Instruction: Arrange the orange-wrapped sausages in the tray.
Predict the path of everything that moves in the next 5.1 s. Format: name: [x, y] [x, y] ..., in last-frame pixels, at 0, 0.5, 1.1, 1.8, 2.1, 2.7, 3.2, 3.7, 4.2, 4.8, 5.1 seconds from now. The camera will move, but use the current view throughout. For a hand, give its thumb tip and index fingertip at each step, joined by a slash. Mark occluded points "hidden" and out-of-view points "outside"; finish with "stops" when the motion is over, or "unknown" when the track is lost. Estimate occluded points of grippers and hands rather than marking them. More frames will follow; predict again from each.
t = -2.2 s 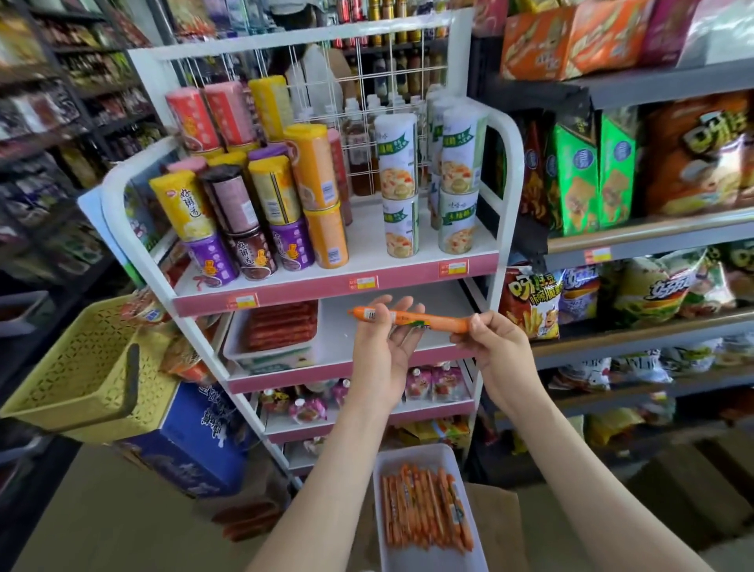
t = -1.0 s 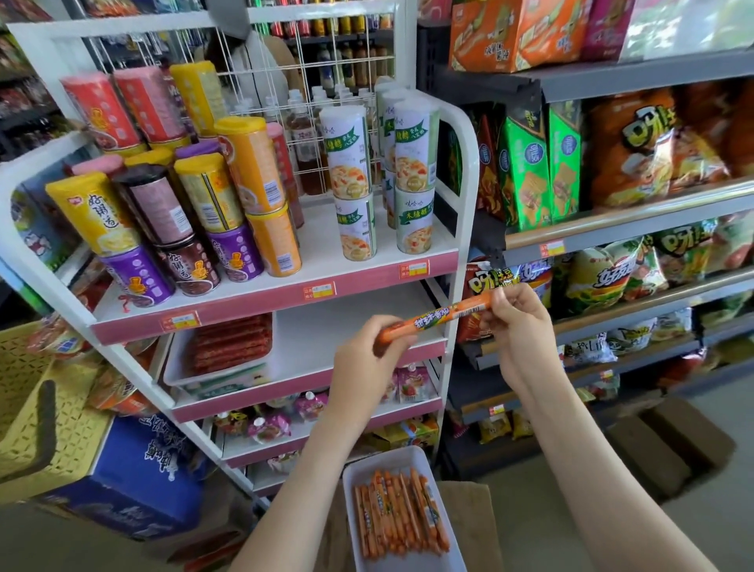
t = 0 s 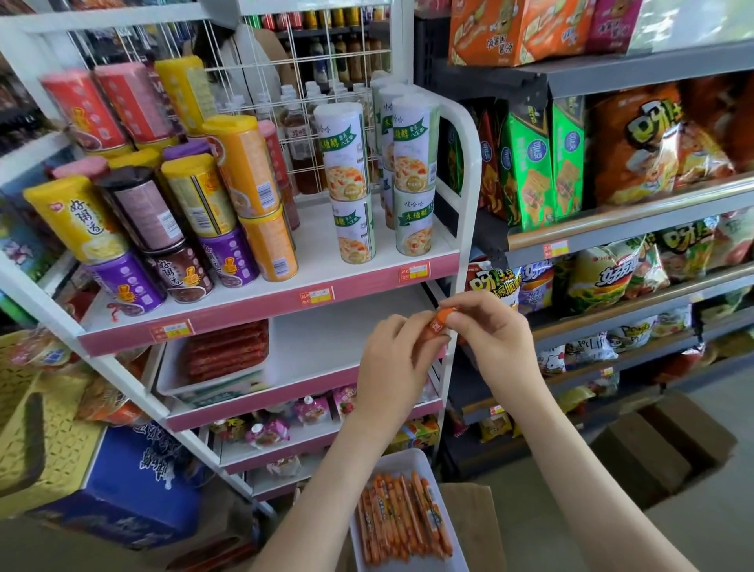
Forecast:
orange-wrapped sausage: [439, 321] [440, 316] [430, 306] [391, 341] [407, 368] [369, 488] [373, 503] [375, 502] hidden hidden hidden
orange-wrapped sausage: hidden hidden hidden hidden hidden hidden outside outside [440, 415] [431, 314] [434, 315]
left hand: [445, 332]/[434, 315] [405, 328]/[405, 312] [403, 300]/[397, 295] [392, 316]/[391, 318] [387, 352]/[405, 360] [375, 502]/[368, 481] [385, 505]/[364, 497] [382, 540]/[386, 536] [427, 427]/[429, 418] [382, 315]/[387, 310] [385, 305]/[390, 316]
right hand: [447, 317]/[440, 305] [494, 307]/[492, 310] [459, 323]/[453, 323] [408, 376]/[409, 334] [403, 377]/[399, 357] [417, 559]/[421, 538] outside outside [459, 405]/[449, 400] [479, 299]/[466, 314] [476, 303]/[461, 314]

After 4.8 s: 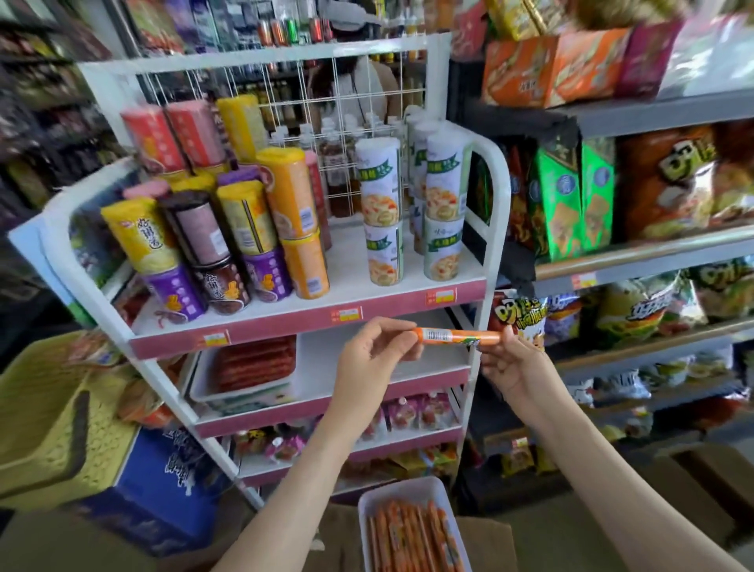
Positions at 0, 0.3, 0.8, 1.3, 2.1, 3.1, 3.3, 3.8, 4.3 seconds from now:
orange-wrapped sausage: [457, 337] [460, 339] [445, 350] [265, 390] [10, 418] hidden hidden hidden hidden
orange-wrapped sausage: outside outside outside outside outside outside outside outside [426, 428]
left hand: [410, 336]/[415, 331] [414, 327]/[418, 337] [397, 332]/[412, 343] [286, 394]/[286, 391] [24, 406]/[12, 417] [361, 571]/[358, 560] outside outside/[418, 570] [412, 440]/[411, 429]
right hand: [504, 326]/[492, 339] [502, 329]/[486, 340] [483, 346]/[468, 358] [312, 404]/[302, 403] [54, 420]/[51, 404] [427, 567]/[418, 545] outside outside [471, 399]/[463, 412]

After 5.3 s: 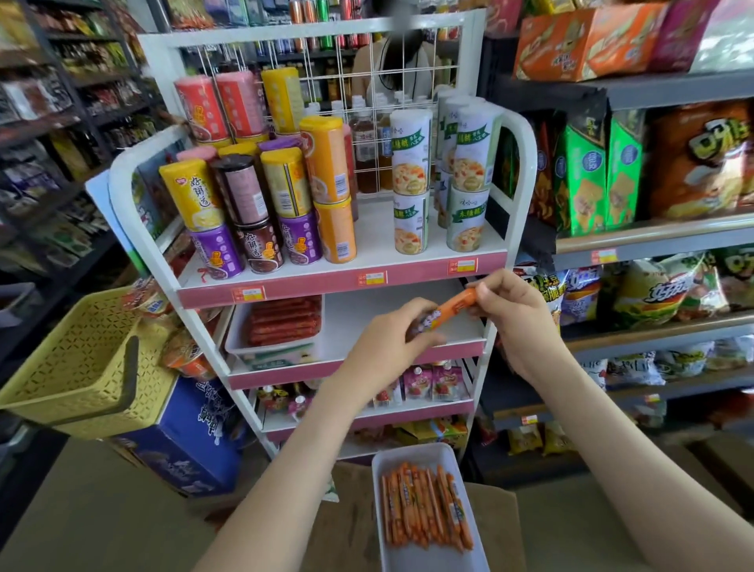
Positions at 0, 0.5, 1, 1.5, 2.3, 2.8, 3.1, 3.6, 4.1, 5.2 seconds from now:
orange-wrapped sausage: [445, 311] [435, 291] [450, 313] [438, 319] [420, 389] [435, 489] [435, 481] [437, 490] hidden hidden
orange-wrapped sausage: outside outside outside outside outside outside outside [425, 549] [433, 401] [457, 308]
left hand: [447, 333]/[442, 313] [438, 285]/[444, 287] [454, 327]/[451, 319] [430, 318]/[429, 305] [408, 384]/[408, 374] outside/[397, 567] outside [429, 540]/[426, 537] [415, 382]/[423, 381] [441, 319]/[429, 327]
right hand: [474, 289]/[477, 296] [465, 297]/[460, 306] [470, 290]/[472, 303] [471, 317]/[467, 329] [428, 421]/[427, 411] [438, 517]/[439, 511] [437, 509]/[442, 483] [430, 558]/[424, 543] [445, 416]/[435, 418] [482, 280]/[479, 291]

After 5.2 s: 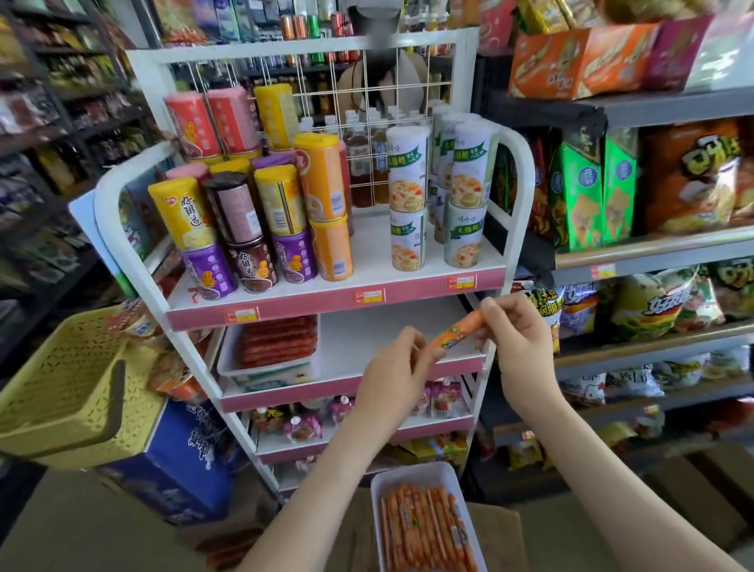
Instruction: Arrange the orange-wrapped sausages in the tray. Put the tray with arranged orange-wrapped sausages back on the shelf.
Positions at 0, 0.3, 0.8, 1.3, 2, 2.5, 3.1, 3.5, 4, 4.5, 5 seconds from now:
orange-wrapped sausage: [459, 330] [437, 329] [412, 346] [428, 385] [398, 503] [407, 513] [408, 513] hidden hidden hidden hidden
white tray of orange sausages: [426, 537] [426, 537] [426, 537] [426, 537] [426, 537] [426, 537] [425, 539] [426, 532] [424, 470] [416, 409] [407, 366]
left hand: [443, 343]/[431, 351] [404, 332]/[403, 323] [426, 352]/[421, 346] [427, 412]/[422, 394] [400, 521]/[398, 531] [416, 533]/[397, 508] [410, 567]/[373, 537] [412, 561]/[379, 527] [406, 495]/[364, 456] [385, 419]/[365, 381] [380, 347]/[354, 338]
right hand: [485, 303]/[482, 314] [488, 319]/[482, 331] [404, 361]/[401, 331] [422, 362]/[425, 344] [455, 543]/[469, 500] [458, 554]/[468, 514] [455, 561]/[470, 511] [451, 551]/[451, 522] [457, 485]/[454, 449] [452, 409]/[444, 386] [433, 356]/[431, 349]

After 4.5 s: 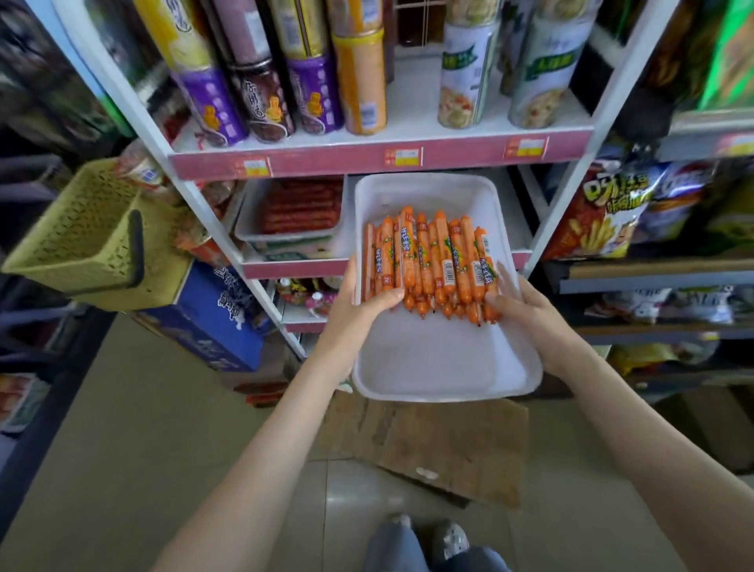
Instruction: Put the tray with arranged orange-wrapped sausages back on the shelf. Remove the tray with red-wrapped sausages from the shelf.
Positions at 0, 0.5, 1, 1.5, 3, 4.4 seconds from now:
white tray of orange sausages: [442, 289] [440, 248] [440, 233] [440, 208] [439, 221] [439, 221]
white tray of red sausages: [295, 215] [295, 215] [295, 215] [295, 215] [285, 212] [287, 240]
left hand: [404, 296]/[386, 251] [410, 222]/[383, 212] [434, 313]/[436, 247] [411, 253]/[418, 224] [261, 233]/[276, 235] [273, 263]/[258, 233]
right hand: [484, 295]/[479, 271] [471, 241]/[471, 235] [432, 293]/[447, 238] [446, 272]/[448, 205] [340, 239]/[325, 230] [318, 263]/[327, 229]

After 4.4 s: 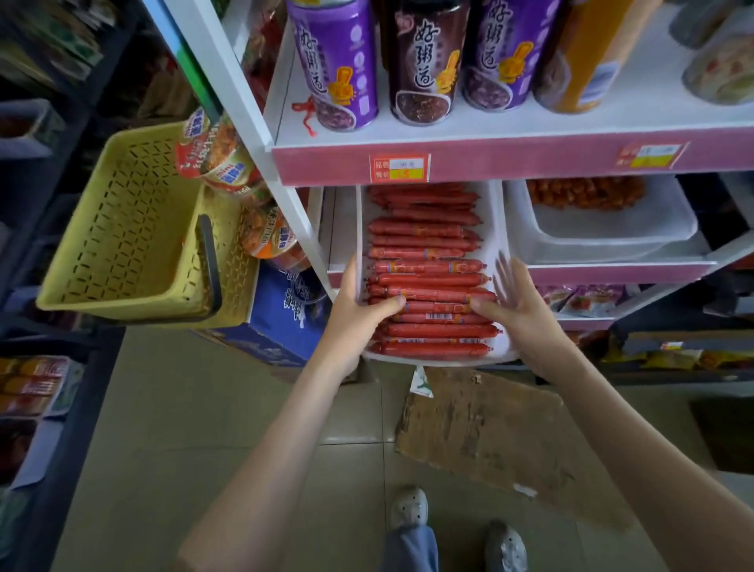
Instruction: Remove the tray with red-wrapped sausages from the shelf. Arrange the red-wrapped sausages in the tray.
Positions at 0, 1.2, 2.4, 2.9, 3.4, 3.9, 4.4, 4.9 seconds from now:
white tray of red sausages: [430, 269] [502, 446] [514, 456] stops
red-wrapped sausage: hidden hidden [629, 440] [656, 343] outside outside outside outside
left hand: [404, 298]/[374, 249] [491, 496]/[462, 461] [580, 442]/[592, 432] [630, 346]/[629, 304] outside outside unknown
right hand: [471, 300]/[490, 255] [539, 492]/[543, 455] [694, 411]/[691, 439] [721, 327]/[703, 355] outside outside outside outside

